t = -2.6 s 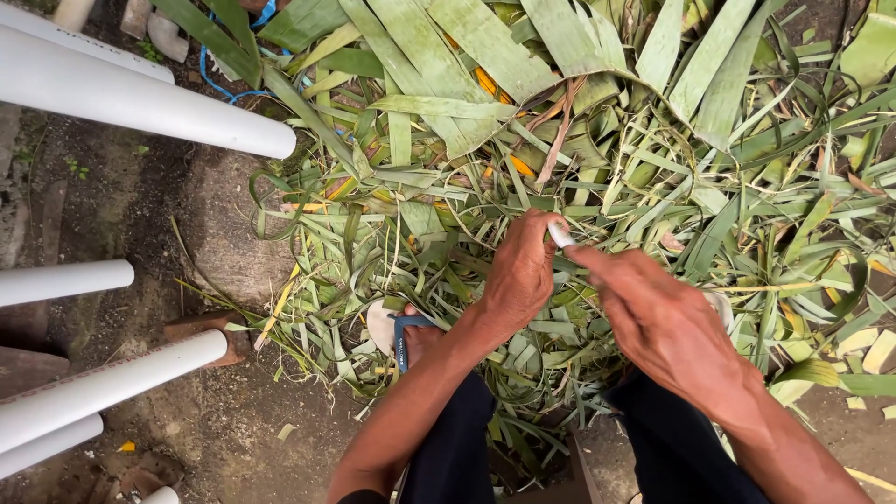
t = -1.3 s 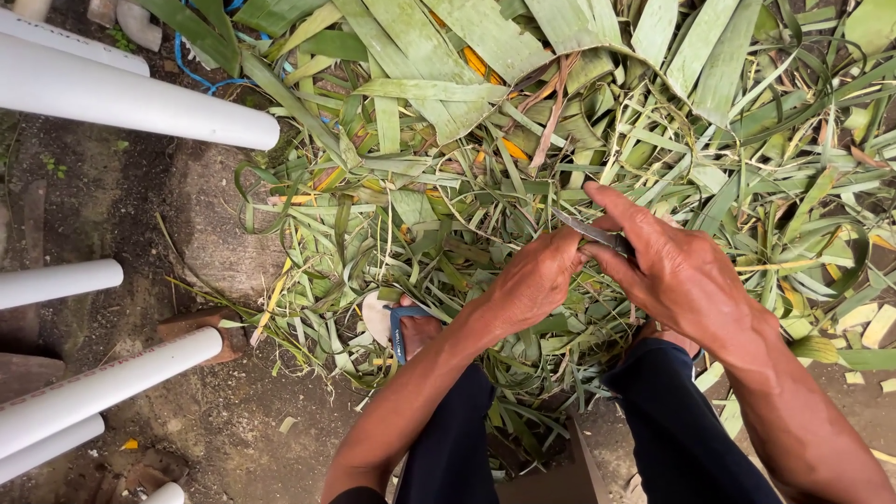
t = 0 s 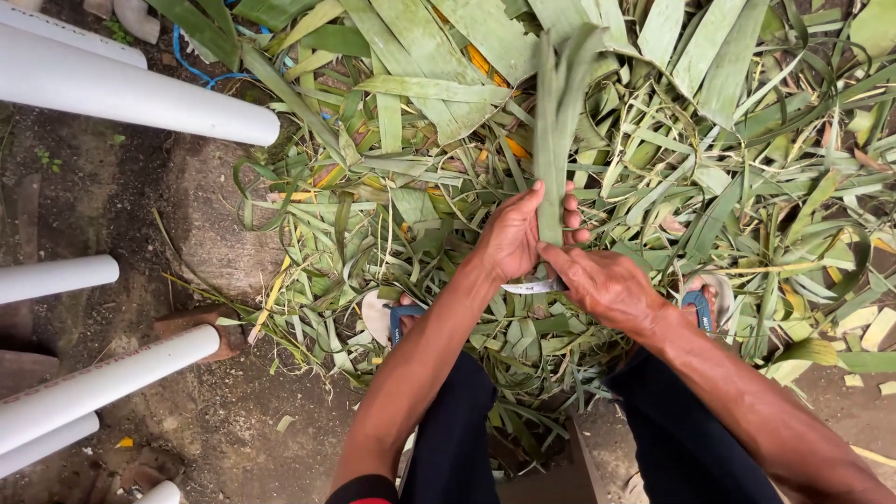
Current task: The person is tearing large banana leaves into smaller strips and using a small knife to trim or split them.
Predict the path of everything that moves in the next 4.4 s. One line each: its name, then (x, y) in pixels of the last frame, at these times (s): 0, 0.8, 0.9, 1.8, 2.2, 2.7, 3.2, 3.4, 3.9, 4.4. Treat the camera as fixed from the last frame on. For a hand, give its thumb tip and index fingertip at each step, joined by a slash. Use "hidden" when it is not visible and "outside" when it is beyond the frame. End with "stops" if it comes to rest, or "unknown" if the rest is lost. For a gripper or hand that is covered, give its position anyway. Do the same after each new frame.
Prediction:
small black-handled knife: (546, 286) (609, 180) (610, 178) (626, 182) (766, 92) (570, 223) (597, 228) (604, 224) (606, 217) (601, 203)
long folded banana leaf strip: (554, 147) (573, 123) (574, 123) (601, 144) (511, 146) (494, 144) (516, 141) (540, 156) (594, 155) (586, 156)
left hand: (546, 182)/(576, 186) (563, 214)/(571, 217) (566, 214)/(569, 219) (555, 211)/(567, 221) (516, 195)/(533, 193) (503, 159)/(523, 150) (524, 177)/(541, 176) (541, 196)/(562, 201) (559, 205)/(570, 195) (544, 174)/(571, 211)
right hand: (568, 267)/(545, 244) (566, 197)/(587, 167) (564, 197)/(586, 167) (588, 170)/(602, 157) (702, 90)/(714, 91) (532, 240)/(536, 228) (589, 196)/(559, 206) (606, 198)/(574, 212) (606, 203)/(582, 175) (606, 192)/(583, 164)

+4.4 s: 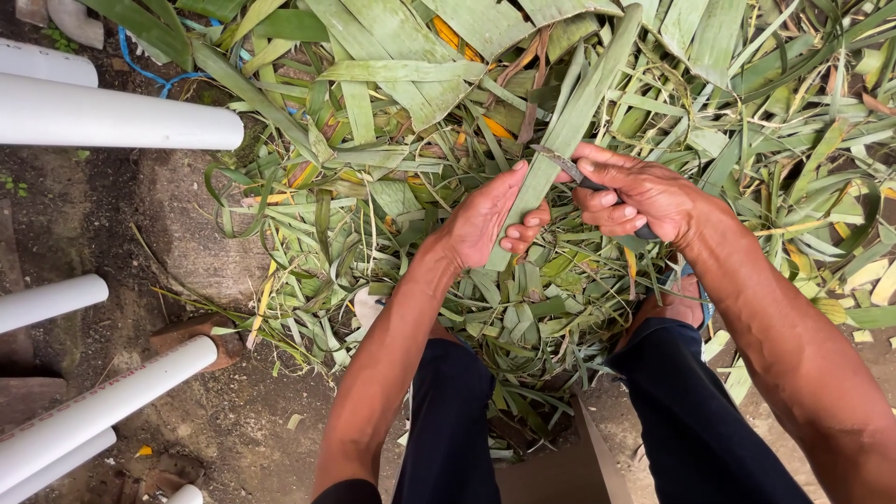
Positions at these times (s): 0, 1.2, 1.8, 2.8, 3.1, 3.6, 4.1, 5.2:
small black-handled knife: (588, 182) (580, 170) (626, 249) (648, 302) (673, 314) (674, 329) (662, 323) hidden
long folded banana leaf strip: (567, 133) (555, 118) (593, 157) (596, 234) (620, 256) (622, 255) (610, 261) (494, 347)
left hand: (523, 158)/(555, 195) (498, 141)/(552, 189) (487, 232)/(573, 250) (494, 290)/(598, 284) (504, 300)/(618, 302) (513, 284)/(610, 309) (493, 289)/(602, 321) (470, 269)/(579, 311)
right hand: (592, 170)/(566, 141) (583, 158)/(554, 127) (630, 230)/(572, 184) (647, 295)/(583, 229) (676, 309)/(608, 236) (683, 327)/(610, 249) (667, 322)/(597, 242) (625, 336)/(525, 297)

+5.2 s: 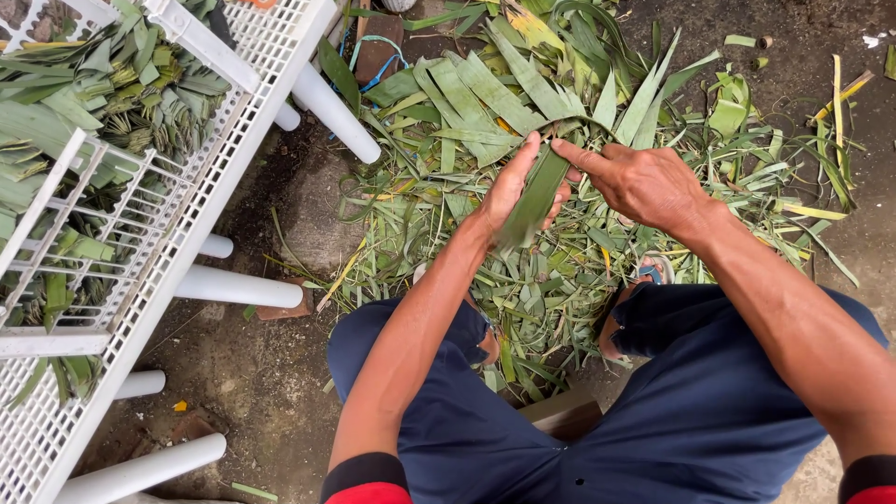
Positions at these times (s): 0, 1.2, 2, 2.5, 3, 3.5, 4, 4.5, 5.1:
small black-handled knife: hidden (601, 155) (593, 155) (593, 163) (592, 171) (593, 169) (627, 181) (604, 155) (682, 91)
long folded banana leaf strip: (536, 189) (590, 119) (596, 117) (539, 212) (550, 208) (541, 209) (492, 162) (557, 128) (648, 68)
short cut banana leaf piece: hidden hidden hidden hidden hidden hidden hidden (509, 127) (467, 90)
left hand: (533, 135)/(577, 177) (565, 165)/(575, 150) (556, 152)/(581, 159) (554, 155)/(573, 174) (573, 181)/(581, 188) (572, 187)/(564, 211) (486, 120)/(501, 128) (491, 95)/(536, 108) (461, 64)/(457, 69)
right hand: (597, 169)/(556, 139) (606, 157)/(581, 128) (610, 162)/(581, 137) (605, 171)/(556, 139) (602, 182)/(581, 145) (605, 162)/(592, 117) (596, 132)/(596, 144) (545, 158)/(566, 162) (638, 92)/(665, 99)

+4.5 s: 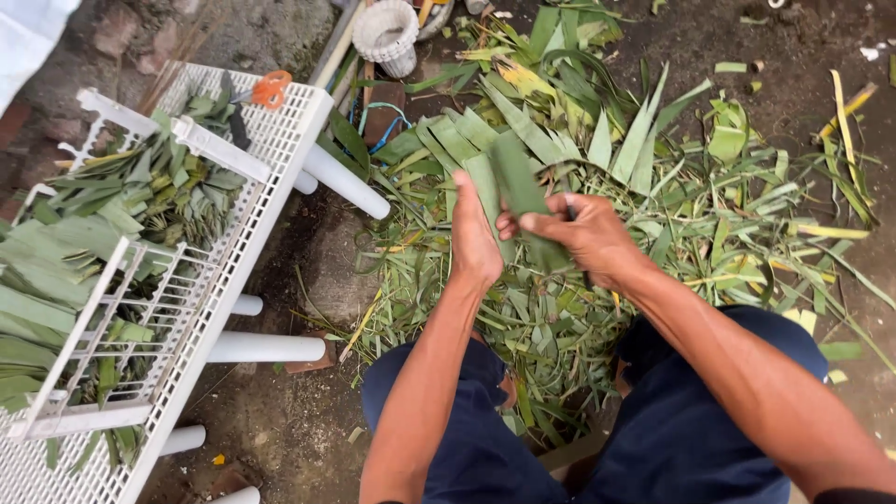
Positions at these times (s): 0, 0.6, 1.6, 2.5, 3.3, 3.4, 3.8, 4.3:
small black-handled knife: (571, 217) (649, 144) hidden (596, 183) (611, 155) (606, 149) (598, 158) (605, 161)
long folded banana leaf strip: (525, 196) (615, 126) hidden (554, 159) (553, 137) (561, 141) (564, 154) (573, 163)
short cut banana leaf piece: (484, 196) (449, 162) outside hidden hidden hidden hidden hidden
left hand: (464, 172)/(509, 176) (441, 140)/(439, 145) (17, 284)/outside (542, 138)/(530, 137) (551, 139)/(565, 138) (558, 144)/(569, 141) (564, 159)/(575, 154) (565, 160)/(575, 159)
right hand: (516, 224)/(539, 225) (609, 148)/(635, 152) unknown

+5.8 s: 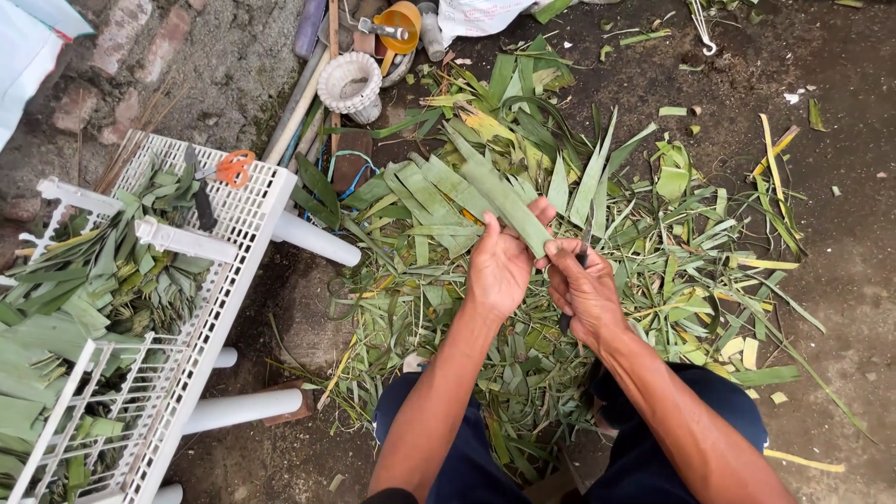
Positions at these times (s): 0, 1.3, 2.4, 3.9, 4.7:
small black-handled knife: (580, 266) (547, 281) (601, 240) (608, 241) (613, 242)
long folded banana leaf strip: (507, 204) (483, 207) (554, 225) (545, 230) (508, 242)
left hand: (484, 215)/(529, 205) (494, 217)/(494, 196) (542, 267)/(549, 244) (544, 244)/(557, 248) (501, 223)/(521, 215)
right hand: (549, 244)/(549, 252) (514, 271)/(517, 276) (553, 236)/(578, 206) (559, 235)/(570, 222) (568, 230)/(576, 242)

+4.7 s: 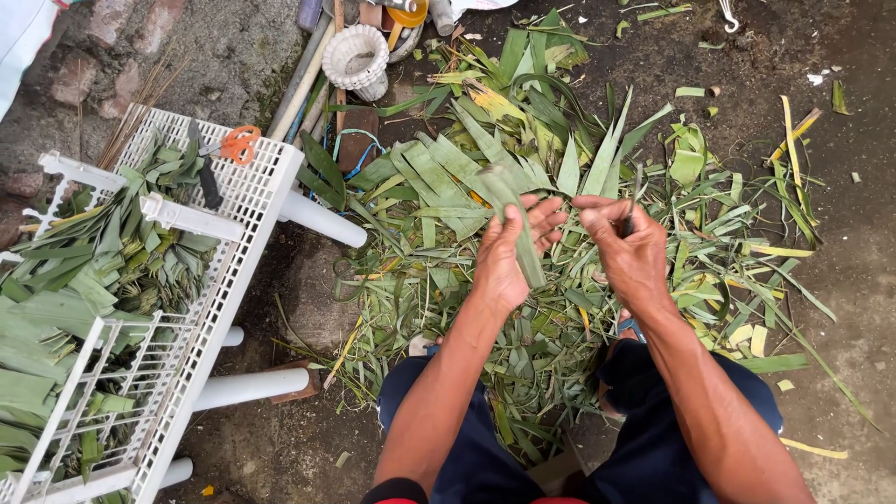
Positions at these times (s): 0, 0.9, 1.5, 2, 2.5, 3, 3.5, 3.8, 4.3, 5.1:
small black-handled knife: (629, 224) (568, 258) (586, 266) (589, 281) (592, 277) (591, 275) (580, 266) (574, 261) (564, 252) (585, 241)
long folded banana leaf strip: (518, 224) (500, 216) (512, 228) (545, 251) (548, 251) (547, 249) (529, 268) (534, 267) (545, 250) (556, 249)
left hand: (512, 204)/(532, 196) (488, 198)/(507, 190) (520, 216)/(539, 218) (543, 264)/(549, 251) (541, 269)/(539, 248) (540, 269)/(534, 246) (530, 231)/(550, 238) (534, 236)/(547, 243) (539, 237)/(548, 232) (538, 243)/(541, 256)
right hand: (582, 211)/(589, 224) (528, 265)/(531, 259) (577, 230)/(546, 226) (581, 264)/(557, 238) (583, 260)/(559, 236) (577, 257)/(556, 230) (569, 259)/(542, 229) (563, 261)/(537, 225) (566, 262)/(568, 210) (616, 242)/(611, 185)

